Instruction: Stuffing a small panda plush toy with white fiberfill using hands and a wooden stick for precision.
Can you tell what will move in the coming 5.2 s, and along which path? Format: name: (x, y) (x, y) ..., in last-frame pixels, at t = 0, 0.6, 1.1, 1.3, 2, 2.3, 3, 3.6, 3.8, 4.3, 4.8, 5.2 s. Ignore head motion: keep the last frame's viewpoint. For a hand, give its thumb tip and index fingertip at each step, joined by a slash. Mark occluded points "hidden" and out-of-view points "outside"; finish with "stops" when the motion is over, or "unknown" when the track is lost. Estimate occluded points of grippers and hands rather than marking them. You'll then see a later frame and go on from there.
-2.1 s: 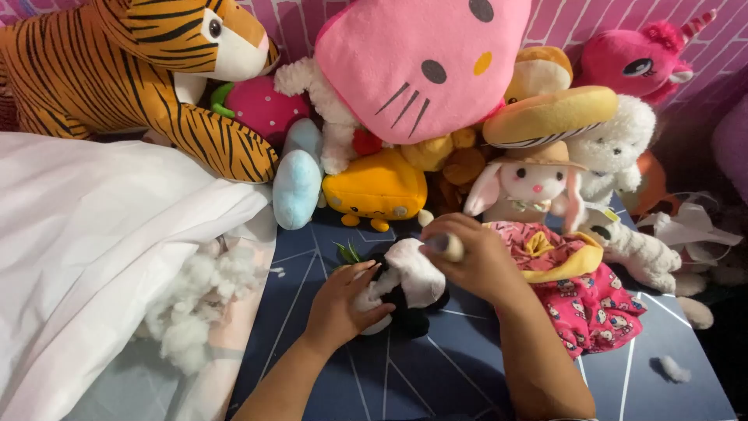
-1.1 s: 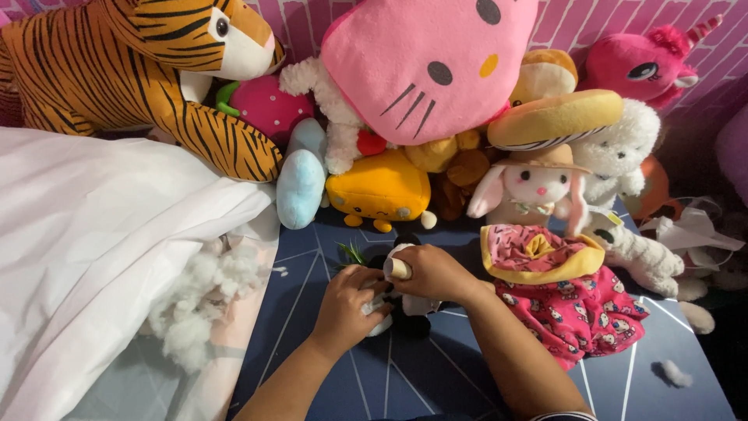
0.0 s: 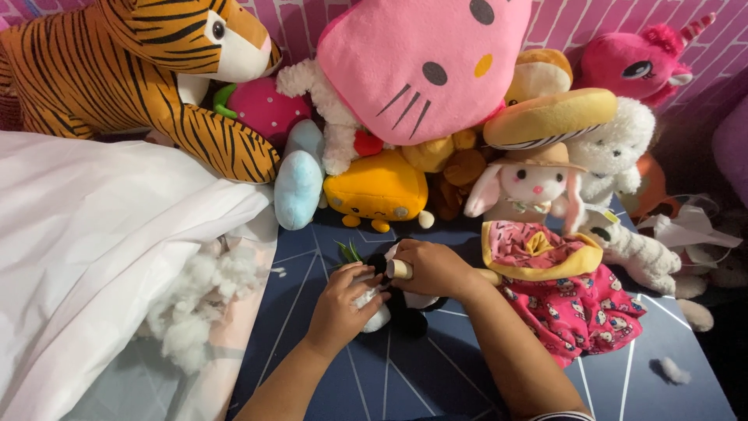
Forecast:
brown cardboard tube stick: (444, 274) (476, 272) (418, 277) (422, 282) (430, 282) (440, 279) (465, 277) (444, 280) (451, 279) (447, 277) (446, 276) (453, 260)
left hand: (386, 297)/(381, 278) (395, 319)/(368, 281) (396, 311)/(384, 271) (396, 310)/(385, 270) (396, 307)/(386, 272) (394, 306)/(387, 277) (390, 304)/(386, 277) (390, 299)/(389, 286) (390, 297)/(388, 278) (385, 293)/(386, 282) (381, 297)/(373, 299) (388, 306)/(378, 268)
right hand: (395, 287)/(395, 273) (500, 261)/(491, 267) (412, 255)/(416, 265) (422, 263)/(426, 271) (425, 261)/(429, 274) (436, 260)/(442, 270) (406, 278)/(409, 266) (398, 286)/(407, 284) (400, 299)/(397, 279) (398, 282)/(399, 279) (400, 282)/(400, 278) (412, 260)/(423, 251)

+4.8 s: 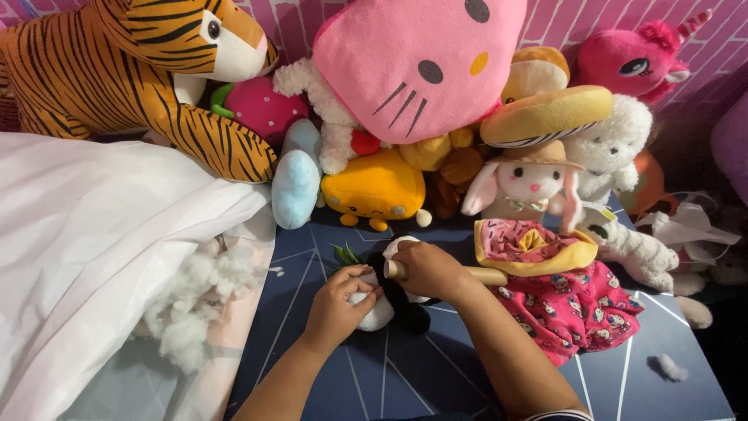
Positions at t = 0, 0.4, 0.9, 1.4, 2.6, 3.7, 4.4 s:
brown cardboard tube stick: (444, 274) (449, 256) (419, 271) (419, 277) (448, 274) (450, 268) (436, 263)
left hand: (379, 294)/(371, 296) (386, 303)/(376, 266) (386, 307)/(379, 270) (389, 308)/(380, 267) (392, 303)/(383, 270) (396, 300)/(381, 263) (383, 289)/(386, 272)
right hand: (398, 279)/(398, 276) (408, 258)/(420, 248) (409, 251)/(415, 263) (417, 256)/(422, 276) (443, 255)/(446, 270) (402, 282)/(404, 265) (396, 266)/(394, 265)

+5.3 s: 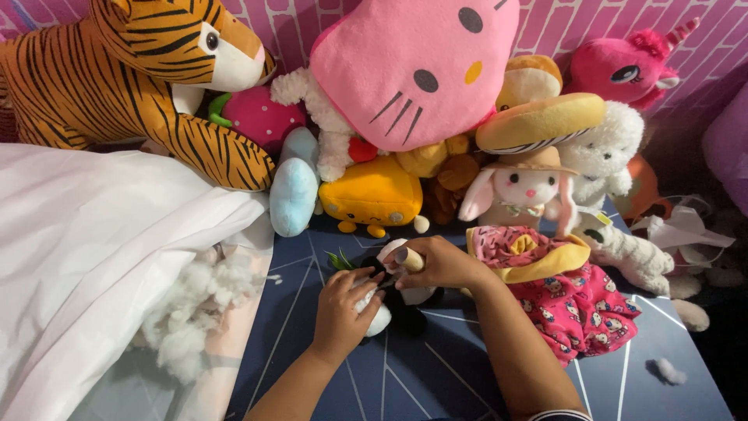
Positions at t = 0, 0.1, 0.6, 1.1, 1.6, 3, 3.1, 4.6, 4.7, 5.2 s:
small panda plush toy: (393, 292) (393, 292) (381, 303) stops
brown cardboard tube stick: (436, 274) (436, 273) (469, 272) (517, 289) (487, 278) (457, 286) (457, 287) (459, 286) (459, 286) (471, 276)
left hand: (381, 293)/(383, 276) (380, 291)/(383, 274) (279, 278)/(275, 261) (250, 292)/(224, 261) (213, 283)/(198, 261) (176, 290)/(186, 258) (187, 298)/(192, 279) (206, 307)/(203, 306) (209, 304)/(196, 293) (226, 286)/(195, 260)
right hand: (396, 289)/(391, 269) (400, 289)/(385, 263) (427, 277)/(427, 260) (472, 290)/(483, 276) (445, 276)/(447, 260) (412, 289)/(401, 266) (412, 288)/(403, 265) (414, 287)/(403, 264) (415, 289)/(404, 265) (430, 277)/(422, 251)

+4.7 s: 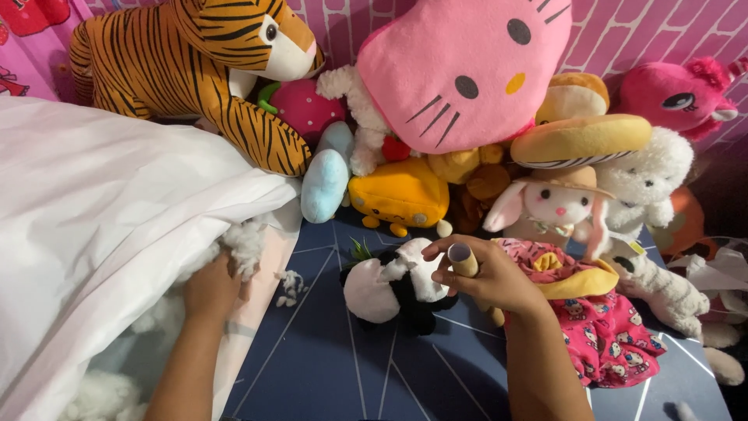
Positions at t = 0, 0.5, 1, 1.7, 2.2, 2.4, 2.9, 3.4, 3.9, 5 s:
brown cardboard tube stick: (477, 284) (490, 276) (511, 271) (498, 276) (459, 287) (442, 291) (455, 282) (474, 266) (444, 262) (445, 249)
clump of white fiberfill: hidden (251, 243) (269, 251) (301, 273) (340, 242) (383, 252) (394, 259) (402, 264) (397, 268) (401, 275)
left hand: (239, 272)/(228, 261) (256, 256)/(232, 229) (255, 260)/(255, 242) (297, 285)/(309, 263) (348, 252)/(347, 226) (396, 260)/(392, 228) (392, 297)/(380, 245) (395, 285)/(399, 274) (399, 283)/(391, 279) (412, 299)/(389, 263)
right hand: (433, 281)/(425, 257) (449, 271)/(445, 245) (478, 262)/(480, 242) (460, 269)/(461, 247) (412, 277)/(407, 240) (395, 279)/(395, 237) (412, 277)/(408, 257) (433, 263)/(433, 240) (454, 245)/(469, 250) (451, 213)/(457, 226)

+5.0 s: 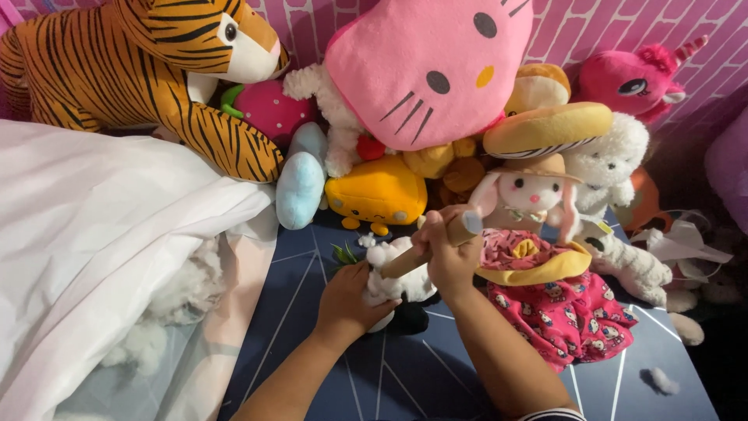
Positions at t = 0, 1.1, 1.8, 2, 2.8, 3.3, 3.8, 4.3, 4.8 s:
brown cardboard tube stick: (430, 247) (445, 255) (416, 262) (415, 267) (434, 253) (435, 251) (436, 255) (447, 252) (437, 244)
left hand: (399, 298)/(373, 263) (390, 291)/(373, 269) (392, 293)/(366, 262) (391, 289)/(366, 259) (388, 289)/(372, 265) (389, 288)/(370, 259) (384, 289)/(366, 262) (383, 283)/(372, 261) (390, 287)/(377, 260)
right hand: (433, 210)/(439, 222) (460, 222)/(470, 233) (414, 234)/(423, 247) (422, 238)/(427, 252) (443, 222)/(453, 234) (452, 216)/(460, 229) (442, 226)/(453, 239) (482, 234)/(484, 243) (460, 220)/(462, 226)

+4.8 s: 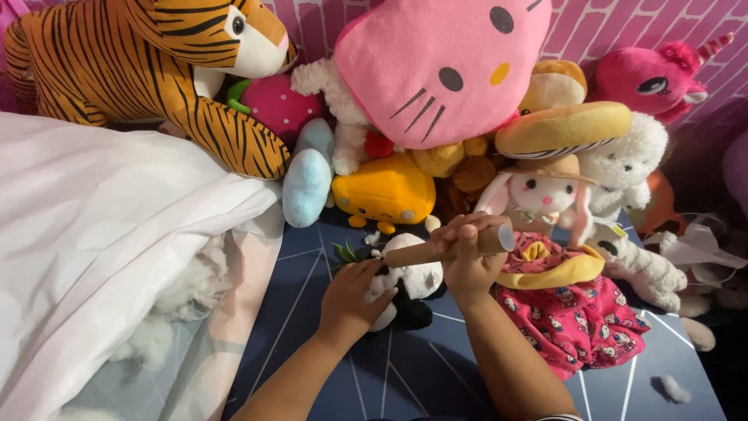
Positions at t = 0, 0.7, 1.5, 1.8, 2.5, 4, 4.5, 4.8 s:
brown cardboard tube stick: (446, 248) (426, 261) (445, 235) (458, 242) (475, 251) (434, 262) (448, 275) (438, 264)
right hand: (471, 224)/(473, 230) (432, 235)/(434, 246) (473, 208)/(468, 212) (497, 209)/(485, 217) (521, 231)/(507, 236) (450, 238)/(447, 246) (486, 255)/(477, 263) (469, 234)/(461, 241)

